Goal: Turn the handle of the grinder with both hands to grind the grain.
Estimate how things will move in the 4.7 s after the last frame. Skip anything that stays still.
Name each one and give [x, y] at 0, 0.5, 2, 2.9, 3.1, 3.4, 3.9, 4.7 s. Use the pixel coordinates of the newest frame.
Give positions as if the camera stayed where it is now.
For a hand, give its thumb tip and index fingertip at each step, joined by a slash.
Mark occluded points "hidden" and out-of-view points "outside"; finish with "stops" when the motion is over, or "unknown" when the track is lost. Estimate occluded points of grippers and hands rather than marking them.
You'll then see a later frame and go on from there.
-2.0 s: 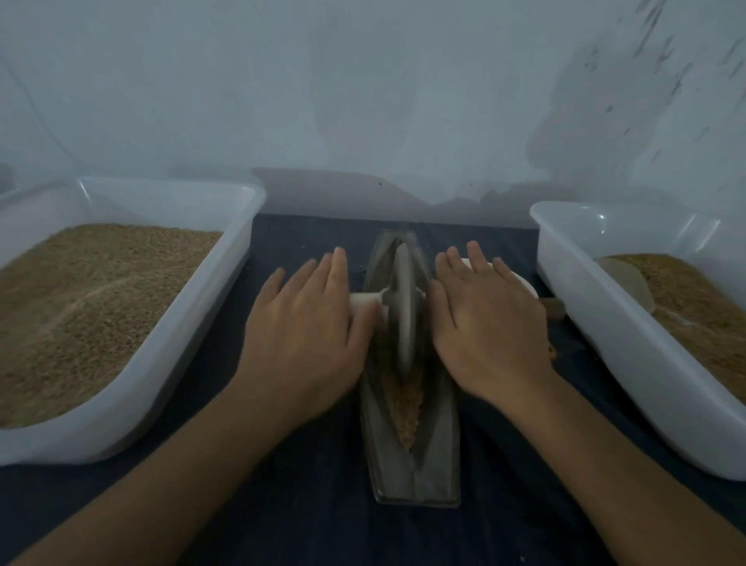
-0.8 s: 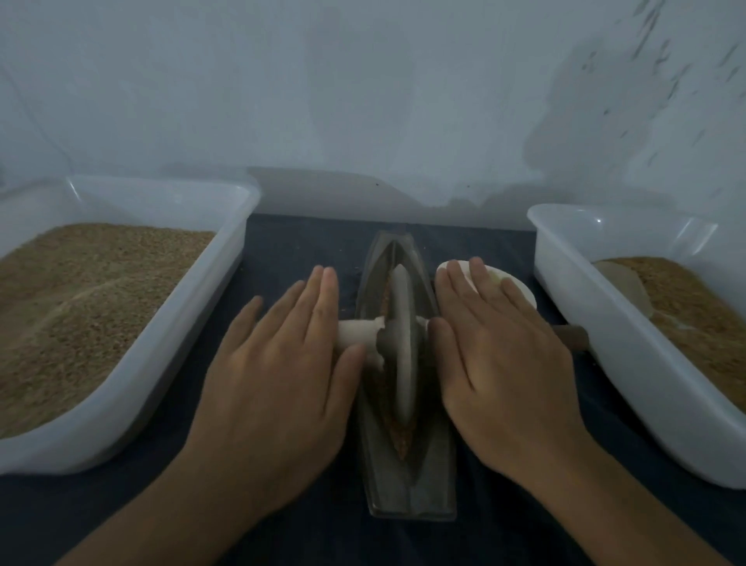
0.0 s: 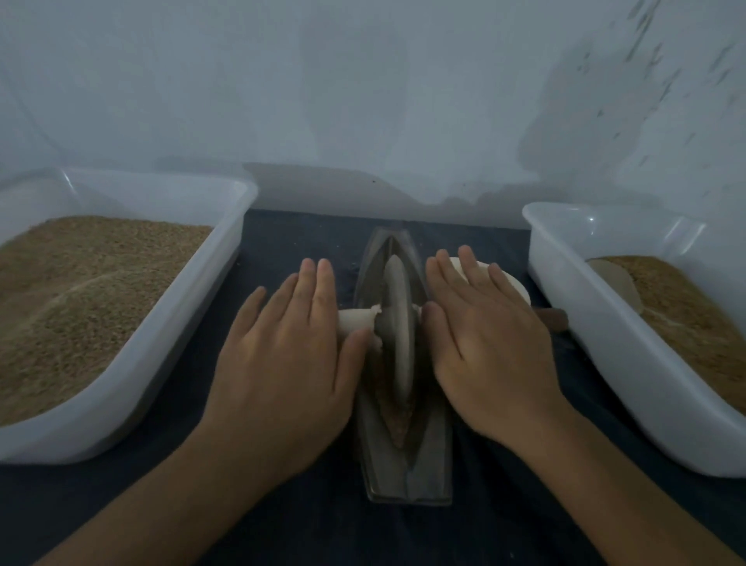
grinding wheel with handle: [399, 324] [401, 296] [398, 311] [399, 331] [401, 274] [395, 297] [394, 261] [400, 267]
left hand: [354, 321]/[319, 274] [354, 266]/[334, 258] [366, 290]/[342, 303] [349, 301]/[325, 332] [361, 241]/[334, 266] [352, 275]/[329, 298] [342, 242]/[331, 250] [348, 249]/[337, 256]
right hand: [428, 298]/[427, 262] [430, 273]/[425, 259] [459, 279]/[471, 312] [465, 296]/[473, 332] [453, 258]/[462, 272] [455, 269]/[468, 304] [444, 234]/[457, 256] [444, 249]/[458, 262]

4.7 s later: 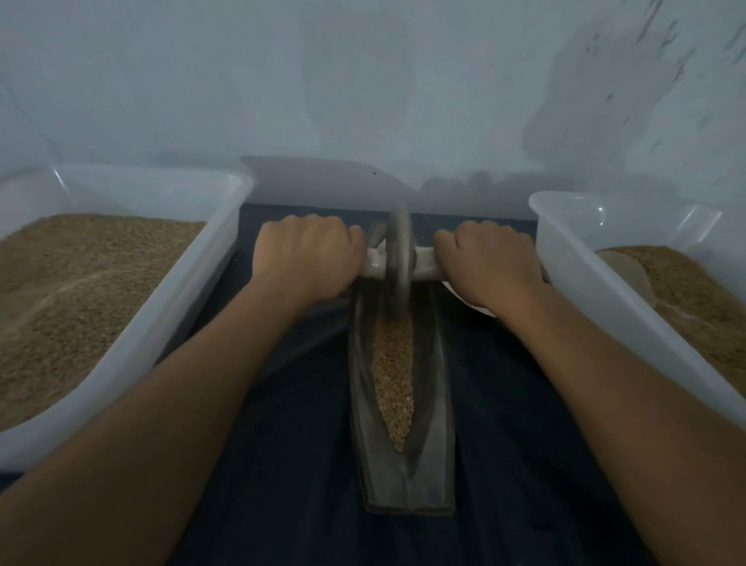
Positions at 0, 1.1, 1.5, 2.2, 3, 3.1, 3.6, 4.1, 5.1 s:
grinding wheel with handle: [401, 261] [397, 318] [404, 262] [393, 260] [402, 274] [404, 309] [400, 256] [397, 301] [389, 261]
left hand: [347, 244]/[335, 251] [346, 279]/[329, 309] [348, 226]/[343, 243] [342, 247]/[335, 254] [346, 255]/[337, 268] [351, 278]/[334, 298] [347, 231]/[336, 242] [345, 280]/[326, 301] [348, 245]/[338, 249]
right hand: [447, 243]/[462, 256] [469, 292]/[477, 326] [457, 242]/[466, 262] [448, 224]/[464, 256] [456, 252]/[468, 282] [465, 277]/[472, 321] [451, 234]/[460, 250] [458, 265]/[470, 302] [447, 223]/[457, 251]

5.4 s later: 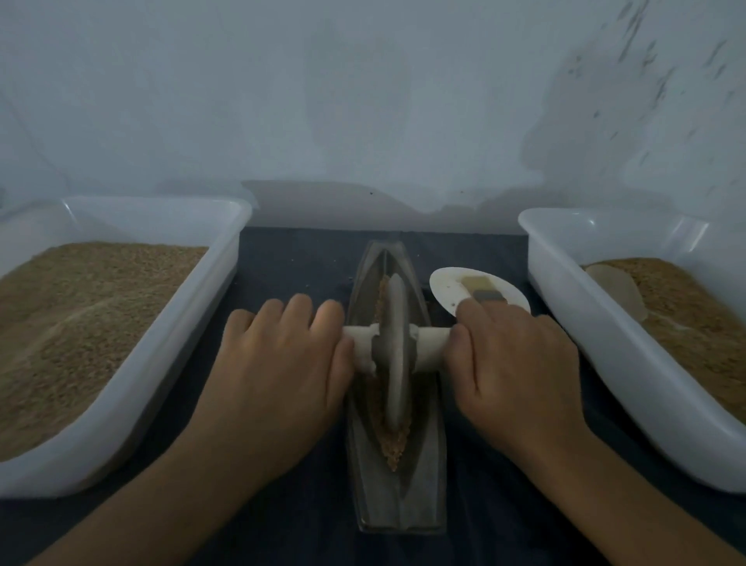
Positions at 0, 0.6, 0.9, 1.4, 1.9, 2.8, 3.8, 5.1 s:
grinding wheel with handle: [396, 349] [390, 320] [392, 312] [392, 328] [389, 280] [394, 314] [393, 321] [392, 344]
left hand: [341, 326]/[324, 344] [342, 314]/[329, 326] [346, 300]/[329, 316] [339, 313]/[326, 333] [338, 272]/[331, 279] [340, 297]/[325, 276] [348, 297]/[328, 249] [340, 341]/[327, 284]
right hand: [461, 311]/[469, 350] [450, 286]/[460, 323] [443, 276]/[458, 313] [453, 295]/[465, 334] [437, 256]/[452, 271] [455, 288]/[457, 287] [443, 289]/[444, 276] [452, 325]/[454, 292]

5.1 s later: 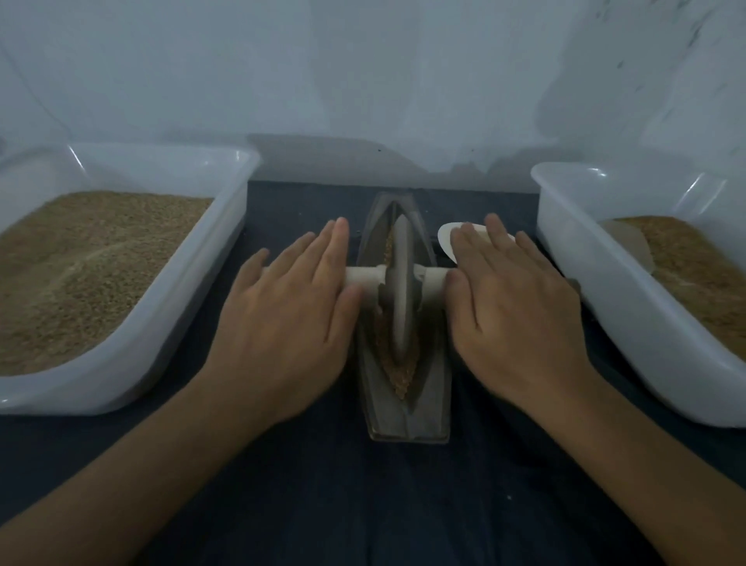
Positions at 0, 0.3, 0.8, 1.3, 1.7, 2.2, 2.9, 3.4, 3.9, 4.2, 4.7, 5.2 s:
grinding wheel with handle: [401, 286] [403, 225] [399, 268] [404, 276] [402, 226] [401, 277] [402, 273] [406, 285] [397, 222] [400, 280] [393, 255] [404, 221]
left hand: [351, 279]/[337, 227] [370, 193]/[343, 160] [364, 264]/[334, 213] [358, 272]/[330, 222] [365, 190]/[340, 173] [351, 273]/[338, 221] [355, 254]/[344, 205] [352, 281]/[336, 225] [360, 198]/[337, 176] [355, 278]/[337, 219] [351, 245]/[330, 208] [374, 183]/[344, 159]
right hand: [460, 266]/[463, 238] [452, 213]/[450, 231] [449, 239]/[451, 238] [457, 254]/[460, 239] [447, 204]/[451, 234] [449, 245]/[448, 233] [445, 243]/[450, 223] [455, 263]/[454, 235] [439, 202]/[444, 214] [444, 253]/[447, 226] [435, 229]/[442, 221] [449, 199]/[447, 213]

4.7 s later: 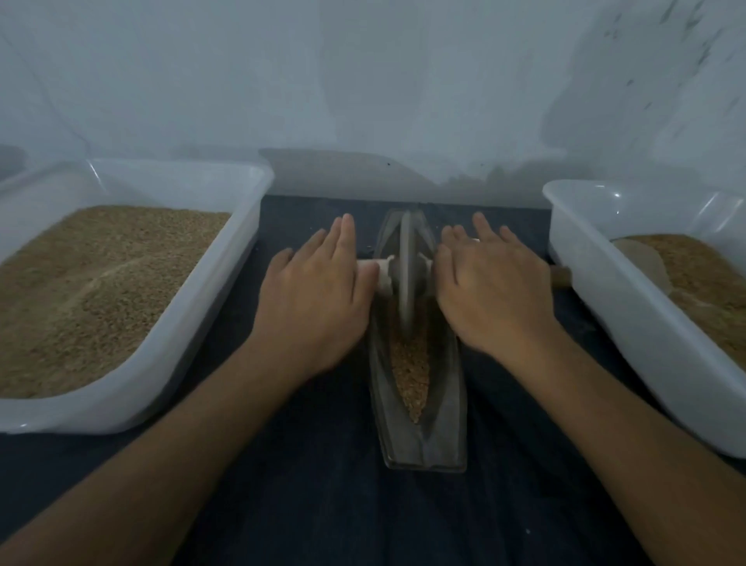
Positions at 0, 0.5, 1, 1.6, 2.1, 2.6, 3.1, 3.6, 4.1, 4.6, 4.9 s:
grinding wheel with handle: [407, 274] [417, 238] [414, 281] [413, 286] [409, 273] [413, 241] [412, 280] [419, 287] [406, 231] [414, 276] [415, 249]
left hand: [365, 265]/[344, 226] [388, 202]/[358, 177] [376, 256]/[351, 216] [374, 261]/[345, 225] [367, 245]/[342, 224] [373, 208]/[359, 222] [367, 252]/[345, 228] [369, 261]/[347, 244] [363, 209]/[353, 232] [373, 239]/[357, 231] [376, 212]/[366, 232]
right hand: [450, 250]/[455, 240] [462, 218]/[460, 231] [449, 242]/[447, 235] [449, 249]/[449, 241] [445, 242]/[448, 234] [448, 213]/[454, 241] [442, 245]/[444, 223] [454, 261]/[454, 240] [439, 199]/[448, 224] [445, 233]/[444, 228] [445, 220]/[449, 224]

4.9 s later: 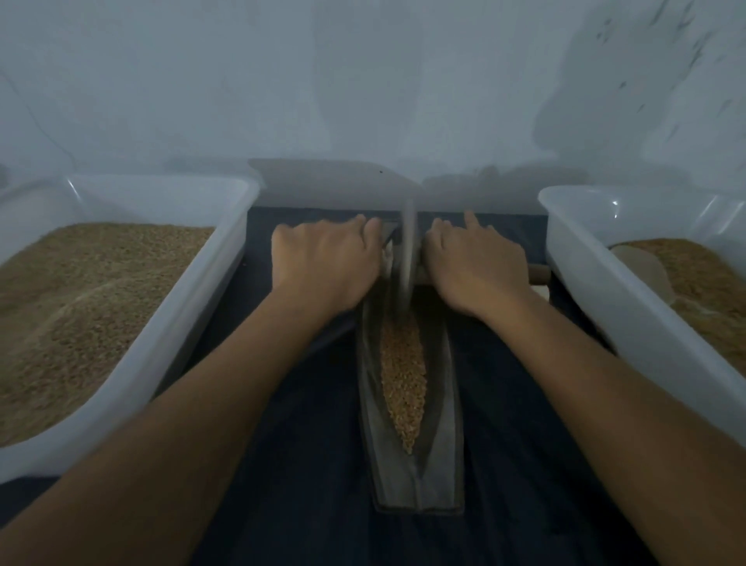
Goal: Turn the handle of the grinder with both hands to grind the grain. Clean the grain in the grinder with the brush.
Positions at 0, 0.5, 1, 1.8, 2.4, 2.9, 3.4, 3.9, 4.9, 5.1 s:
grinding wheel with handle: [407, 261] [402, 297] [380, 274] [348, 263] [328, 254] [335, 254] [330, 253] [338, 254] [343, 253] [344, 258]
orange-handled brush: hidden hidden [523, 297] [501, 253] [421, 248] [436, 255] [434, 286] [447, 322] [445, 330] [441, 305]
left hand: [365, 225]/[355, 246] [365, 262]/[325, 310] [338, 246]/[320, 318] [303, 269]/[300, 314] [296, 283]/[302, 313] [299, 277]/[307, 310] [301, 276]/[306, 308] [304, 275]/[312, 307] [306, 277]/[312, 306] [306, 269]/[315, 309]
right hand: [438, 231]/[442, 234] [497, 247]/[472, 229] [519, 325]/[532, 292] [533, 206]/[539, 236] [413, 229]/[435, 237] [460, 195]/[468, 256] [446, 221]/[450, 278] [454, 200]/[450, 280] [453, 207]/[452, 288] [458, 201]/[463, 274]

